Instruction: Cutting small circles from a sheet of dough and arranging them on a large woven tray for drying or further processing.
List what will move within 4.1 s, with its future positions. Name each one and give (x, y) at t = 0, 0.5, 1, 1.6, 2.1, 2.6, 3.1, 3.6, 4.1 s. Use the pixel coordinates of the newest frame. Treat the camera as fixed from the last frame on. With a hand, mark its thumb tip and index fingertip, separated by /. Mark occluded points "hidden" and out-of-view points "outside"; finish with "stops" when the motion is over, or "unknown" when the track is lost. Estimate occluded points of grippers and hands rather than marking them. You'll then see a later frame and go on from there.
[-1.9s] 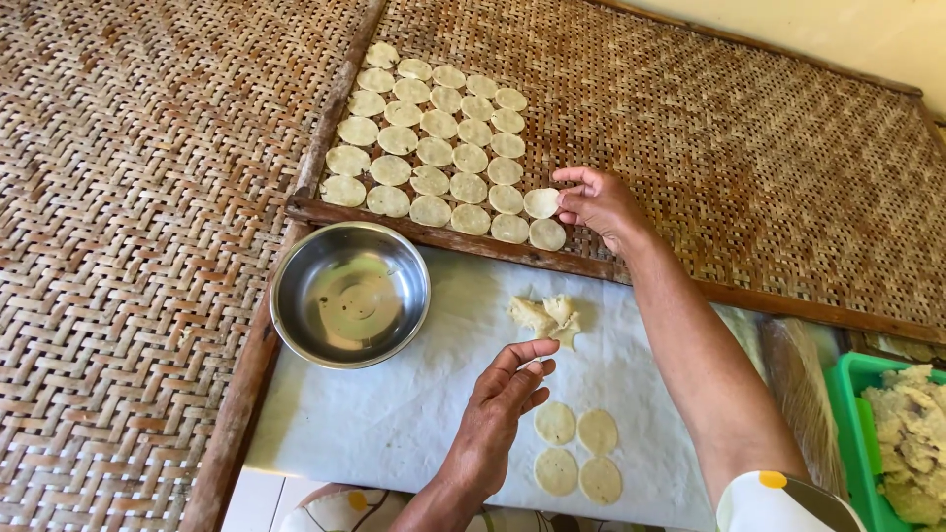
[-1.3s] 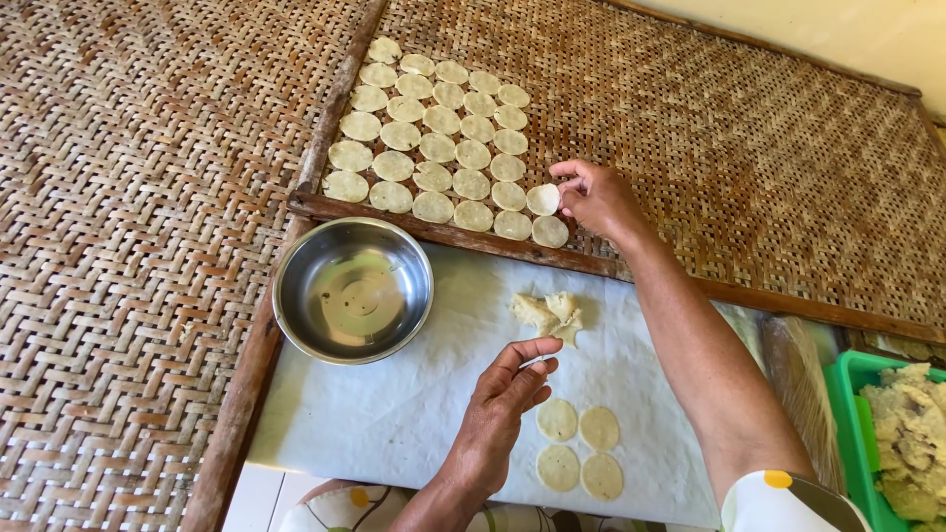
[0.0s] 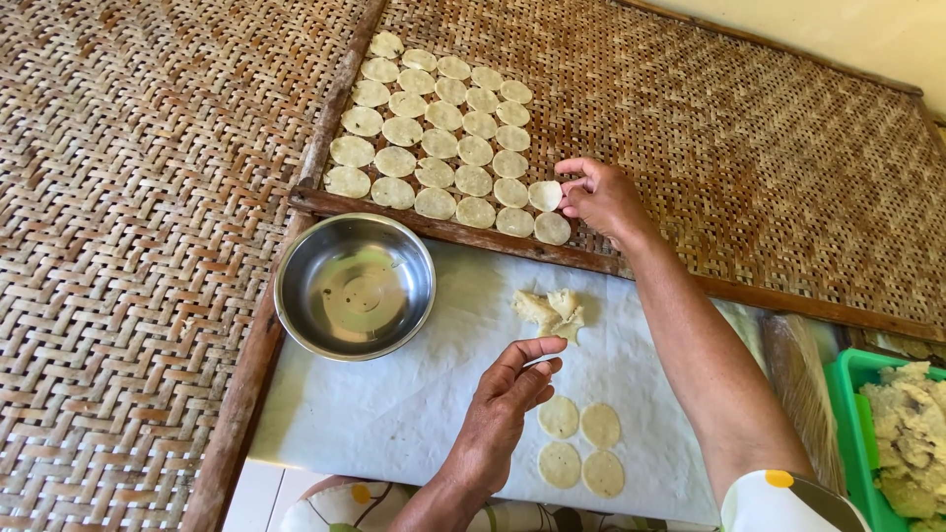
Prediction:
thin dough circle: (603, 473) (603, 473) (603, 473) (603, 473) (603, 473) (624, 467) (622, 468) (634, 451) (641, 428)
left hand: (547, 368)/(566, 351) (524, 359)/(546, 335) (511, 347)/(527, 312) (531, 362)/(532, 318) (535, 362)/(535, 319) (537, 364)/(538, 323) (537, 364)/(542, 324) (537, 366)/(545, 328) (578, 379)/(614, 378)
right hand: (567, 203)/(558, 168) (592, 214)/(566, 179) (638, 375)/(640, 325) (657, 461)/(663, 412) (647, 475)/(646, 437) (608, 484)/(607, 441) (627, 474)/(610, 441) (643, 457)/(637, 415) (666, 422)/(660, 376)

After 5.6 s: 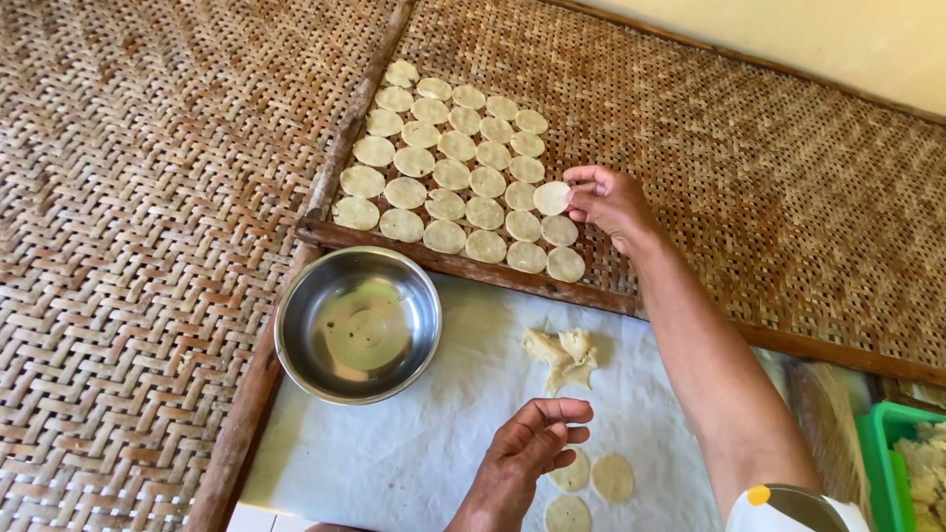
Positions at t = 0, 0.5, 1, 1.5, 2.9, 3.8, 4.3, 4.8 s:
left hand: (561, 425)/(582, 414) (561, 434)/(583, 418) (562, 437)/(584, 420) (564, 440)/(583, 422) (560, 454)/(577, 412) (572, 463)/(583, 418) stops
right hand: (569, 200)/(565, 176) (572, 200)/(569, 178) (580, 196)/(566, 176) (579, 198)/(566, 173) (678, 507)/(670, 491) (662, 516)/(651, 502) (628, 491)/(623, 460) (625, 502)/(622, 458)

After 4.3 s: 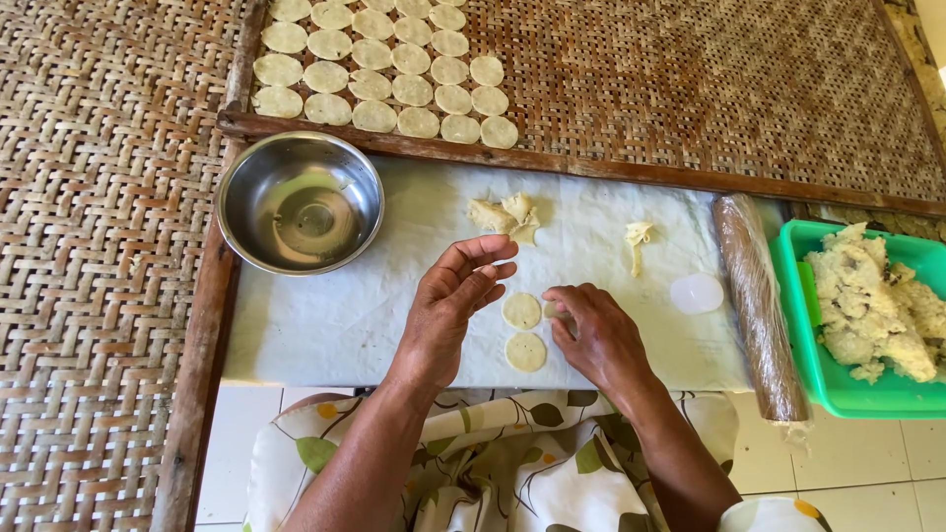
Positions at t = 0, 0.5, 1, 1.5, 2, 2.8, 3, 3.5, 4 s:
thin dough circle: (556, 309) (556, 310) (572, 308) (580, 306) (577, 143) (478, 44) (478, 45) (479, 45) (467, 11)
left hand: (492, 270)/(504, 240) (494, 271)/(508, 241) (494, 271)/(508, 242) (494, 271)/(509, 243) (495, 270)/(512, 249) (486, 284)/(501, 267) stops
right hand: (557, 322)/(550, 296) (554, 329)/(548, 292) (588, 309)/(582, 271) (598, 300)/(589, 268) (587, 142)/(584, 115) (498, 45)/(495, 27) (499, 45)/(496, 28) (501, 47)/(499, 32) (486, 18)/(483, 2)

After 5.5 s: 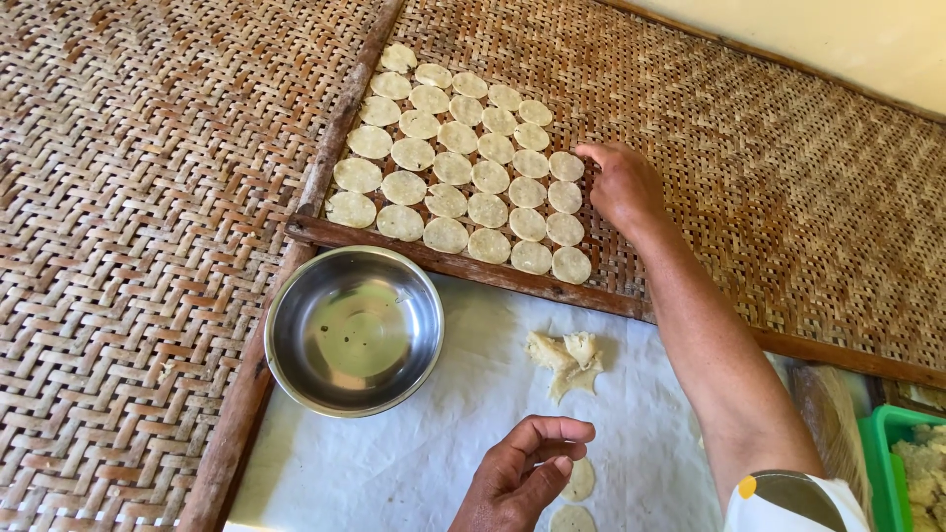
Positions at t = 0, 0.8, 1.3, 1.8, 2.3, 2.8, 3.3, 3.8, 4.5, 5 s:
thin dough circle: (572, 520) (572, 520) (572, 520) (582, 513) (584, 513) outside outside (585, 530) (583, 523) (610, 500)
left hand: (565, 464)/(584, 441) (561, 457)/(575, 428) (556, 466)/(563, 415) (553, 465)/(567, 417) (555, 468)/(572, 421) (568, 468)/(587, 425) (572, 470)/(593, 430) (570, 475)/(590, 433) (575, 472)/(595, 433) (585, 459)/(616, 442)
right hand: (619, 181)/(578, 150) (667, 279)/(668, 268) (670, 478)/(661, 448) outside/(587, 522) outside/(584, 502) (639, 525)/(617, 479) outside/(615, 492) outside/(592, 530) (608, 526)/(592, 510) (655, 503)/(625, 472)

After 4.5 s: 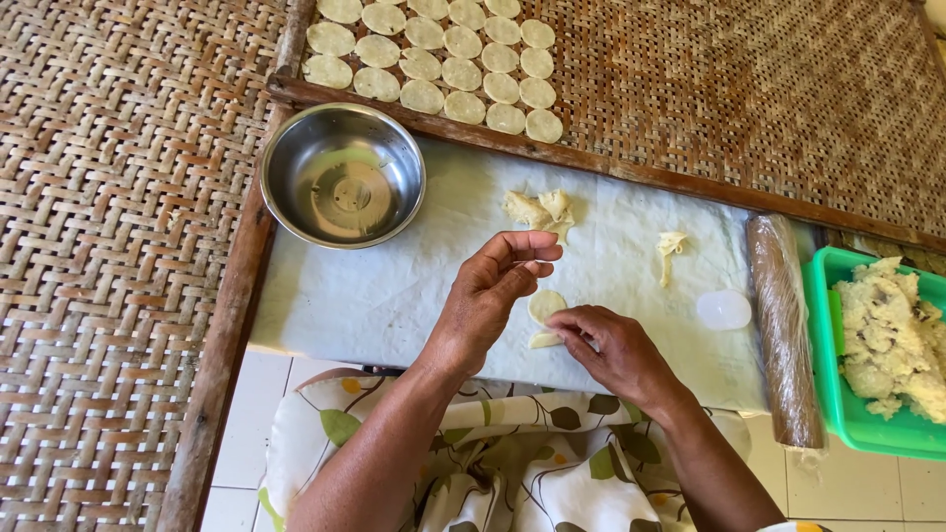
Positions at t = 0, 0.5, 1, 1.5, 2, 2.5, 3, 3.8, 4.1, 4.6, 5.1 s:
thin dough circle: (545, 338) (567, 309) (569, 308) (561, 288) (565, 264) (586, 67) outside (530, 2) (530, 7) stops
left hand: (534, 268)/(551, 241) (543, 260)/(571, 263) (547, 270)/(570, 272) (529, 260)/(559, 254) (535, 259)/(558, 248) (530, 260)/(544, 245) (529, 290)/(538, 276) (533, 293)/(540, 277) (530, 294)/(539, 276) (533, 290)/(542, 275) (524, 280)/(538, 266)
right hand: (565, 336)/(552, 327) (601, 306)/(579, 290) (602, 296)/(586, 287) (585, 291)/(583, 256) (583, 272)/(575, 237) (612, 60)/(597, 52) outside (545, 10)/outside (546, 14)/outside (550, 15)/outside (576, 33)/outside

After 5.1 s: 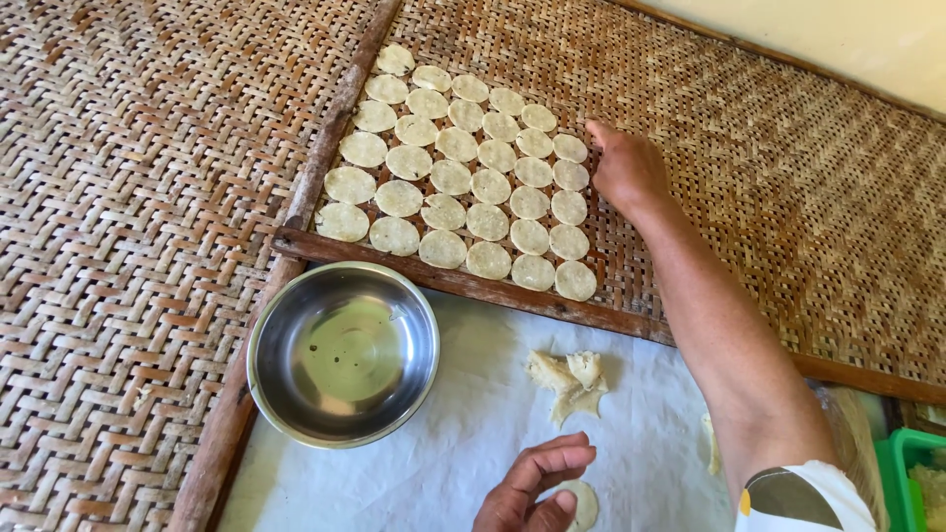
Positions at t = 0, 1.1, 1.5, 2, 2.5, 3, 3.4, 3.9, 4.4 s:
thin dough circle: (579, 504) (584, 482) (583, 489) (573, 484) (606, 489) (616, 472) (608, 460) (603, 444) (600, 463)
left hand: (570, 490)/(586, 461) outside/(555, 474) (534, 527)/(559, 472) (547, 524)/(572, 469) (574, 499)/(593, 450) (570, 487)/(607, 467) (574, 488)/(600, 457) (578, 494)/(596, 456) (541, 474)/(585, 436)
right hand: (622, 163)/(592, 121) outside/(594, 514) (606, 527)/(588, 496) (595, 530)/(574, 492) (643, 524)/(631, 466) (670, 500)/(644, 458) (679, 489)/(645, 440) (633, 492)/(640, 425) (644, 527)/(633, 458)

